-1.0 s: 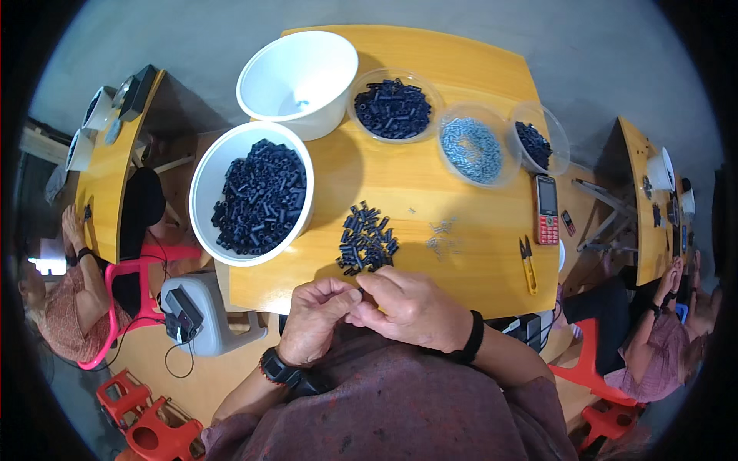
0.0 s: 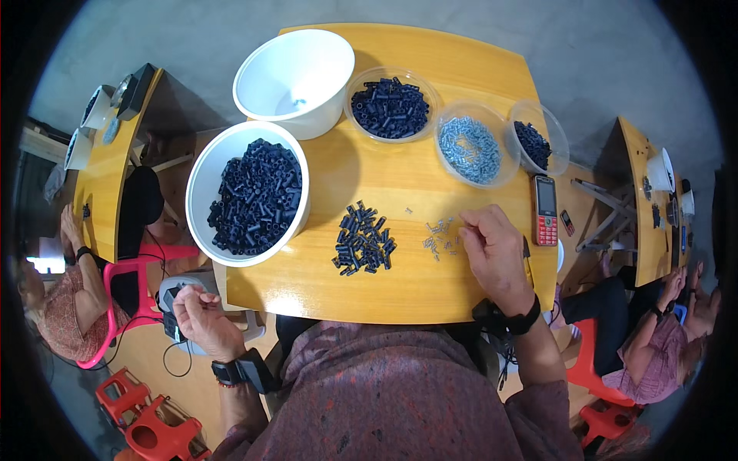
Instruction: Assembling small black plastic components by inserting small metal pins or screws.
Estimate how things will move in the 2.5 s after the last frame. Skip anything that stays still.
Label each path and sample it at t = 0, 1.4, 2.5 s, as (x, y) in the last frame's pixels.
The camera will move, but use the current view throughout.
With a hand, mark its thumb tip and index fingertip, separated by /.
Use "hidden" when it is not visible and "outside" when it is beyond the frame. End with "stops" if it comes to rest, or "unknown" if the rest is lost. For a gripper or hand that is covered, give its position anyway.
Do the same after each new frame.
small metal screw: (460, 219) (414, 280) (414, 277)
left hand: (190, 290)/(194, 290) (375, 286)/(390, 262) (379, 286)/(381, 281)
right hand: (466, 233)/(464, 220) (421, 284)/(425, 283) (420, 281)/(423, 278)

